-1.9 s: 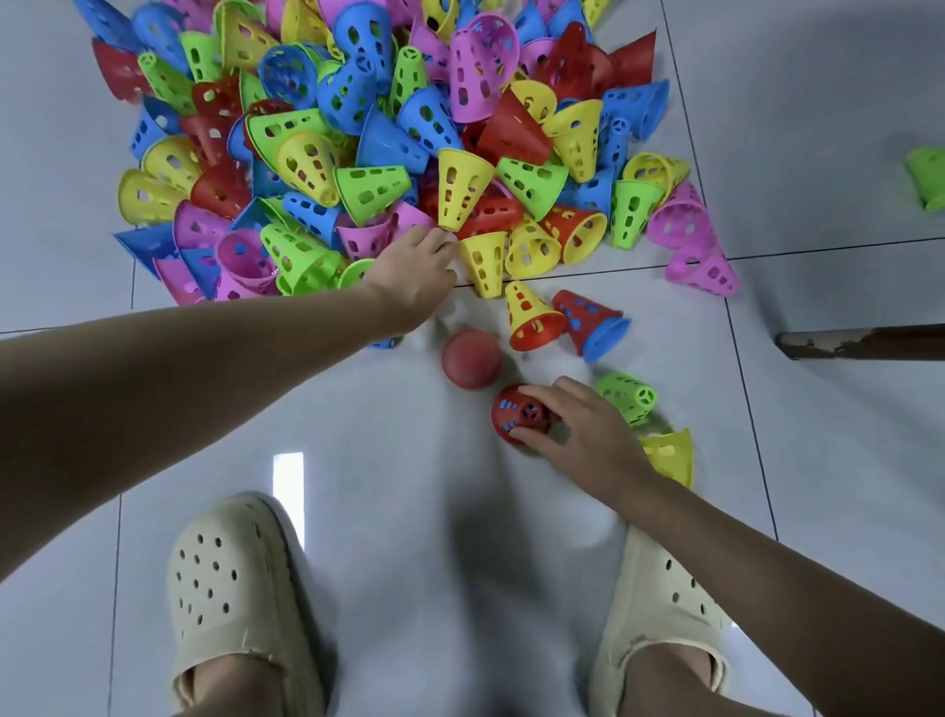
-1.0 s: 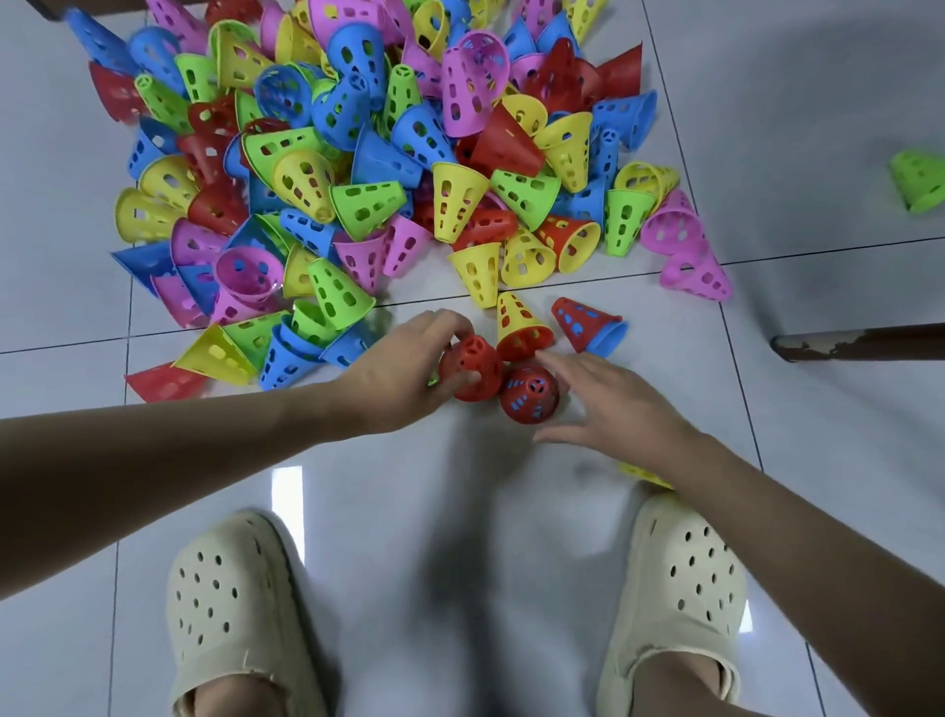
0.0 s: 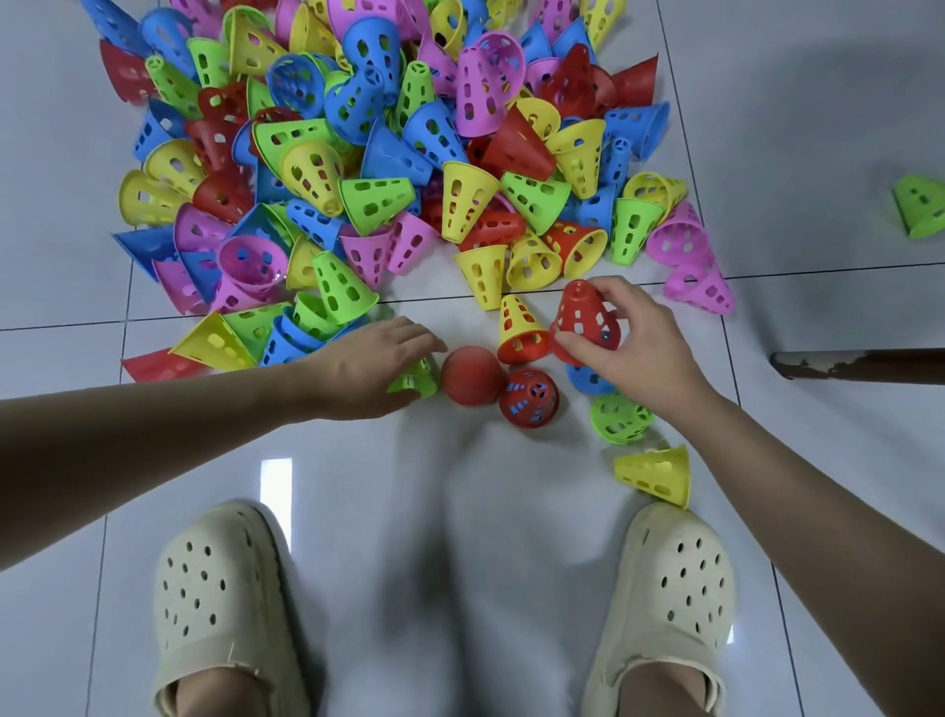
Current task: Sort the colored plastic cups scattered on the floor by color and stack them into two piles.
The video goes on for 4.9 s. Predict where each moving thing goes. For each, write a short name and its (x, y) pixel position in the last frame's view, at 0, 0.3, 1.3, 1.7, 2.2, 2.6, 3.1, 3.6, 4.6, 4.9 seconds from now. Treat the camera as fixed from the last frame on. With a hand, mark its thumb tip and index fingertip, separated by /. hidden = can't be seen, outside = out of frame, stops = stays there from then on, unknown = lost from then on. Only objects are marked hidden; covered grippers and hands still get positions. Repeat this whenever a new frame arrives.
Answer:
red perforated cone cup: (585, 321) (540, 382) (528, 402) (527, 406) (527, 406) (527, 406) hidden hidden hidden hidden
green perforated cone cup: (415, 378) (400, 383) (444, 359) (475, 378) stops
green perforated cone cup: (622, 417) (622, 417) (622, 417) (622, 417) (614, 409) (552, 392) (532, 396) (529, 388) stops
blue perforated cone cup: (589, 380) (589, 380) (589, 380) (589, 380) (589, 380) (589, 380) (589, 380) (589, 380) (581, 352) (589, 345)
yellow perforated cone cup: (483, 273) (483, 273) (483, 273) (483, 273) (483, 273) (483, 273) (483, 273) (480, 261) (450, 299) (467, 349)
left hand: (418, 395)/(440, 345) (378, 403)/(415, 348) (440, 386)/(441, 325) (477, 391)/(485, 344) (474, 390)/(479, 344) (458, 406)/(472, 357) (410, 279)/(503, 260) (432, 272)/(494, 258) (464, 329)/(434, 294) (474, 375)/(470, 323)
right hand: (559, 338)/(579, 295) (526, 404)/(543, 354) (519, 426)/(526, 376) (616, 410)/(641, 377) (626, 406)/(637, 396) (564, 392)/(566, 366) (533, 406)/(536, 378) (599, 363)/(605, 345) (582, 375)/(587, 338) (593, 363)/(606, 335)

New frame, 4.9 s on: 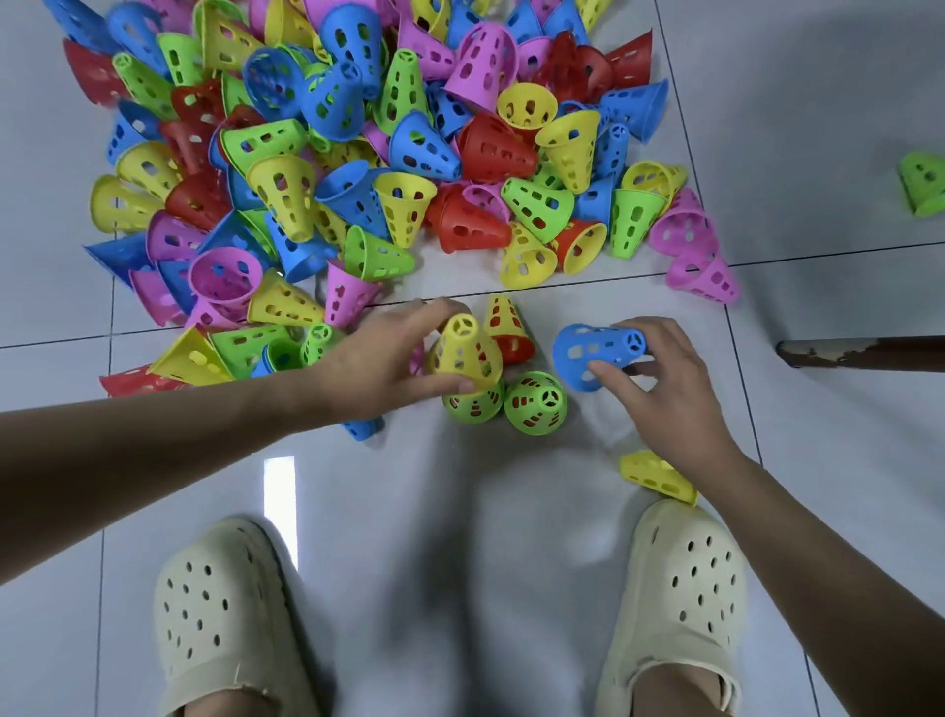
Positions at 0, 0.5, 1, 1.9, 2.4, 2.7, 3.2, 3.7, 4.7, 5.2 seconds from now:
blue perforated cone cup: (595, 353) (545, 408) (534, 408) (537, 408) (537, 408) (537, 408) (537, 408) (537, 408) hidden hidden
yellow perforated cone cup: (465, 355) (473, 391) (474, 392) (474, 392) (474, 392) (474, 392) hidden hidden hidden hidden
pink perforated cone cup: (357, 256) (357, 256) (380, 290) (418, 348) (419, 362) (439, 326) (472, 396) stops
yellow perforated cone cup: (659, 476) (659, 476) (659, 476) (659, 476) (654, 463) (649, 458) (646, 462) (633, 391) (543, 410) (547, 420)
yellow perforated cone cup: (505, 321) (505, 321) (505, 321) (505, 321) (505, 321) (505, 321) (505, 321) (505, 321) (444, 313) (454, 348)
left hand: (474, 382)/(467, 327) (462, 412)/(482, 360) (368, 369)/(388, 299) (426, 373)/(411, 317) (430, 380)/(416, 343) (458, 330)/(440, 309) (480, 416)/(484, 370) (499, 291)/(462, 308) (449, 334)/(423, 297) (449, 354)/(429, 316)
right hand: (597, 363)/(609, 334) (551, 420)/(559, 385) (535, 426)/(538, 386) (610, 439)/(615, 405) (633, 472)/(641, 422) (632, 470)/(634, 433) (636, 480)/(629, 450) (611, 370)/(612, 362) (535, 424)/(539, 393) (535, 423)/(545, 400)

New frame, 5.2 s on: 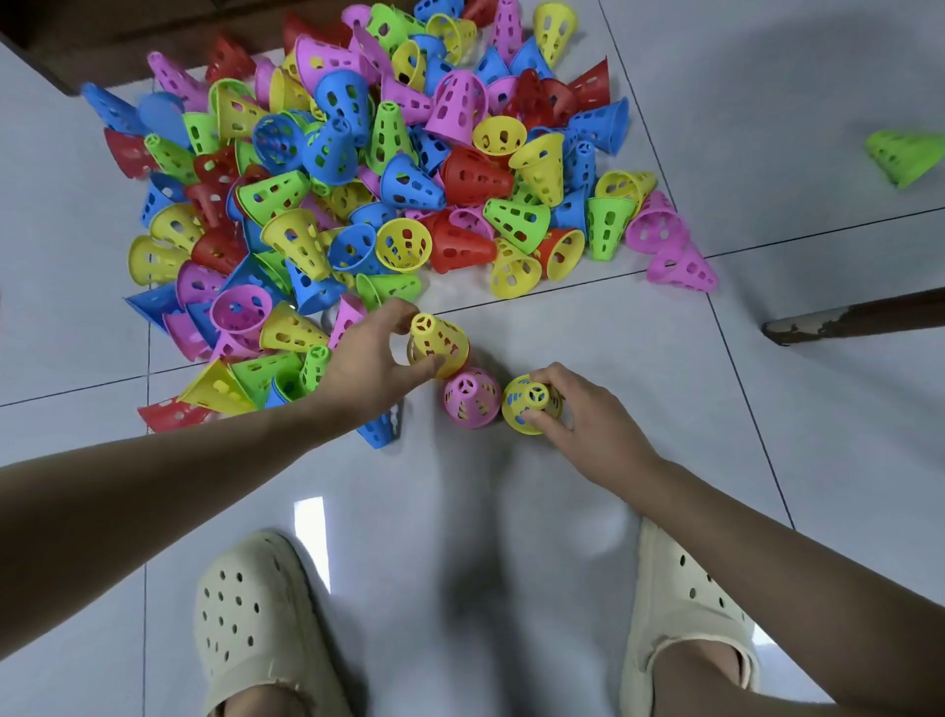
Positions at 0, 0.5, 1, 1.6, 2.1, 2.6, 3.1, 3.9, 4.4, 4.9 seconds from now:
yellow perforated cone cup: (437, 343) (465, 408) (469, 402) (470, 400) (470, 400) hidden hidden hidden hidden hidden
red perforated cone cup: (497, 351) (497, 351) (497, 351) (429, 324) (469, 346) (479, 384) (465, 350) (464, 347) (464, 347) hidden
pink perforated cone cup: (681, 268) (681, 268) (681, 268) (681, 268) (681, 268) (651, 276) (582, 319) (520, 396) stops
blue perforated cone cup: (376, 430) (376, 430) (376, 430) (376, 430) (376, 430) (376, 430) (376, 430) (386, 409) (446, 337) (444, 332)
left hand: (442, 357)/(421, 326) (465, 418)/(448, 378) (439, 410)/(466, 373) (426, 322)/(416, 296) (462, 345)/(446, 310) (465, 394)/(464, 361) (453, 365)/(443, 320) (366, 418)/(391, 374) (468, 361)/(448, 309) (460, 353)/(447, 306)
right hand: (527, 414)/(534, 392) (526, 416)/(538, 399) (524, 416)/(533, 392) (530, 426)/(538, 375) (670, 305)/(688, 276) (648, 294)/(664, 262) (589, 329)/(591, 300) (522, 410)/(517, 371) (520, 418)/(521, 359) (474, 256)/(478, 222)

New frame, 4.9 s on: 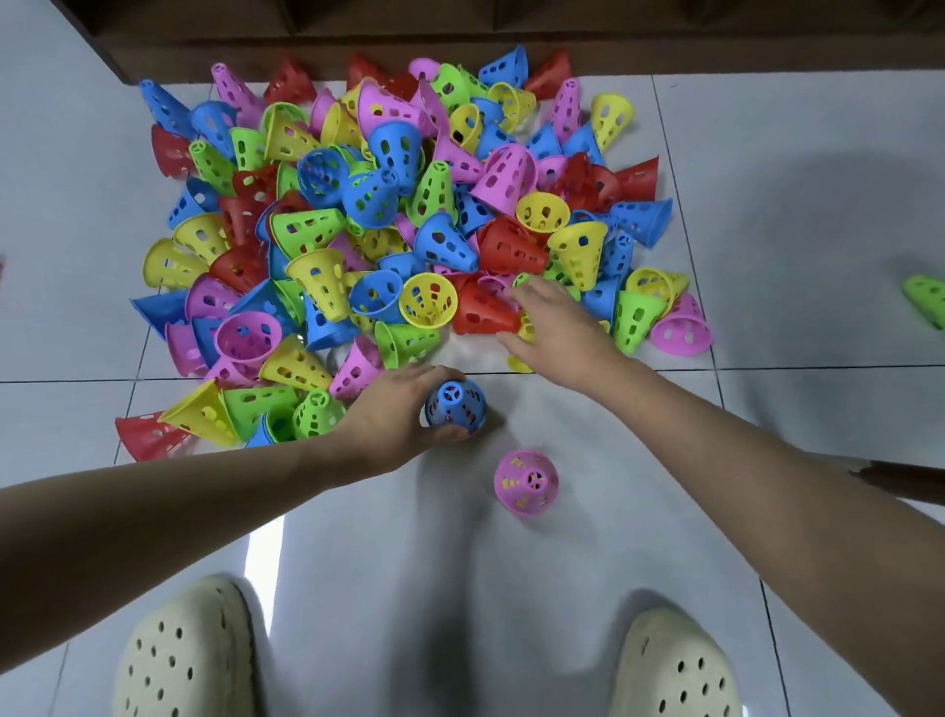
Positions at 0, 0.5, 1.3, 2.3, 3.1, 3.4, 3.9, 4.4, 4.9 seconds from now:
red perforated cone cup: (481, 308) (479, 296) (545, 447) (523, 461) (530, 396) stops
yellow perforated cone cup: (428, 300) (428, 300) (436, 319) (459, 387) (451, 403) (451, 403) (451, 403) hidden hidden
green perforated cone cup: (405, 343) (405, 343) (405, 343) (405, 343) (419, 354) (428, 347) (423, 309) (444, 404) (450, 408)
green perforated cone cup: (548, 299) (548, 299) (548, 299) (548, 299) (548, 299) (548, 299) (531, 295) (530, 296) (552, 343)
left hand: (467, 431)/(461, 377) (414, 341)/(414, 307) (419, 341)/(434, 288) (476, 417)/(462, 368) (409, 392)/(435, 327) (422, 356)/(407, 333) (444, 321)/(420, 309) (451, 423)/(453, 375) (455, 421)/(453, 378)
right hand: (499, 332)/(509, 297) (474, 308)/(493, 269) (534, 477)/(544, 424) (513, 483)/(521, 442) (521, 408)/(528, 365) (566, 390)/(556, 341) (527, 310)/(528, 263) (534, 307)/(538, 280) (547, 344)/(571, 309)

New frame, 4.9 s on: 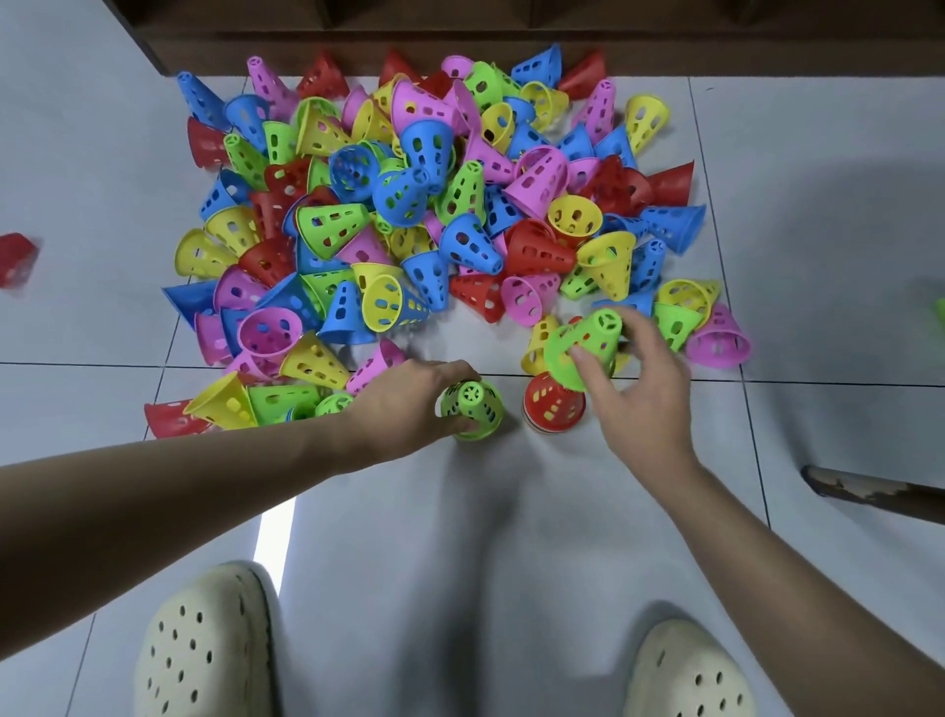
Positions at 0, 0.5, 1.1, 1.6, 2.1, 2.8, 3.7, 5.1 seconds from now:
green perforated cone cup: (582, 349) (554, 401) (553, 407) (559, 406) (556, 407) (556, 407) (556, 407) hidden
pink perforated cone cup: (378, 367) (378, 367) (397, 368) (427, 364) (478, 418) (468, 422) (465, 440) (465, 440)
red perforated cone cup: (599, 342) (599, 342) (599, 342) (599, 342) (593, 342) (606, 369) (573, 389) (556, 415)
yellow perforated cone cup: (614, 357) (614, 357) (614, 357) (614, 357) (612, 363) hidden hidden (617, 416)
blue cone cup with yellow cup nested inside: (393, 303) (393, 303) (393, 303) (393, 303) (393, 303) (393, 303) (411, 303) (451, 393)
left hand: (478, 423)/(477, 379) (451, 425)/(467, 377) (409, 394)/(386, 355) (442, 393)/(429, 338) (484, 441)/(491, 390) (472, 446)/(478, 394) (385, 333)/(401, 282) (475, 417)/(458, 380)
right hand: (576, 350)/(601, 315) (543, 408)/(555, 366) (550, 415)/(563, 382) (550, 415)/(564, 381) (584, 353)/(596, 334) (589, 390)/(628, 373) (547, 404)/(577, 357) (602, 423)/(626, 387)

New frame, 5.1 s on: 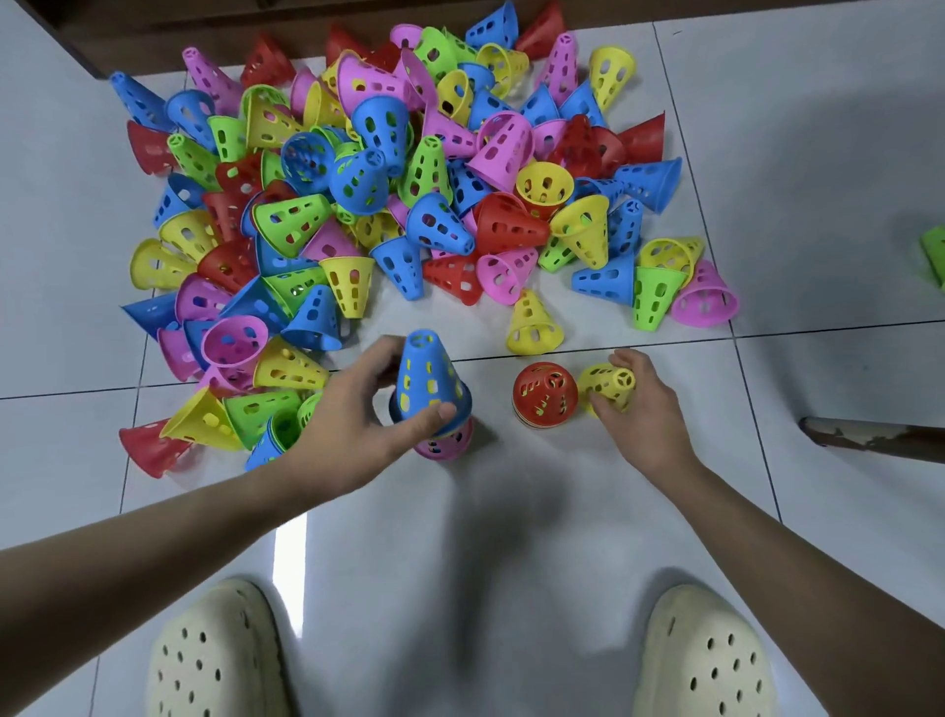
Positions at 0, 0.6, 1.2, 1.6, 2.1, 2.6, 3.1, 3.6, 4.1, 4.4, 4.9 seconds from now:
yellow perforated cone cup: (607, 387) (600, 349) (542, 395) (543, 396) (542, 397) (542, 397) (542, 397) hidden hidden hidden hidden
blue cone cup with yellow cup nested inside: (428, 384) (435, 427) (435, 427) (435, 427) hidden hidden hidden hidden hidden hidden hidden
green perforated cone cup: (312, 412) (312, 412) (319, 421) (366, 360) (431, 428) stops
yellow perforated cone cup: (533, 325) (533, 325) (533, 325) (533, 325) (533, 325) (529, 324) (572, 351) (539, 408) stops
green perforated cone cup: (286, 430) (286, 430) (286, 430) (286, 430) (286, 430) (286, 430) (289, 442) (292, 454) (323, 447) (310, 394) (402, 391)
blue perforated cone cup: (264, 449) (264, 449) (264, 449) (264, 449) (264, 449) (264, 449) (292, 453) (318, 456) (343, 460) (289, 494) (289, 494)
left hand: (454, 407)/(434, 369) (445, 466)/(436, 385) (329, 445)/(323, 393) (371, 365)/(353, 328) (432, 440)/(424, 392) (433, 438)/(440, 395) (361, 450)/(334, 379) (323, 462)/(294, 406) (351, 483)/(327, 403) (351, 407)/(312, 344) (406, 431)/(385, 357)
right hand: (593, 397)/(614, 357) (590, 350)/(625, 307) (533, 408)/(546, 368) (529, 413)/(545, 365) (569, 306)/(571, 310) (509, 322)/(535, 332) (554, 370)/(578, 340) (540, 421)/(555, 387) (533, 425)/(561, 399) stops

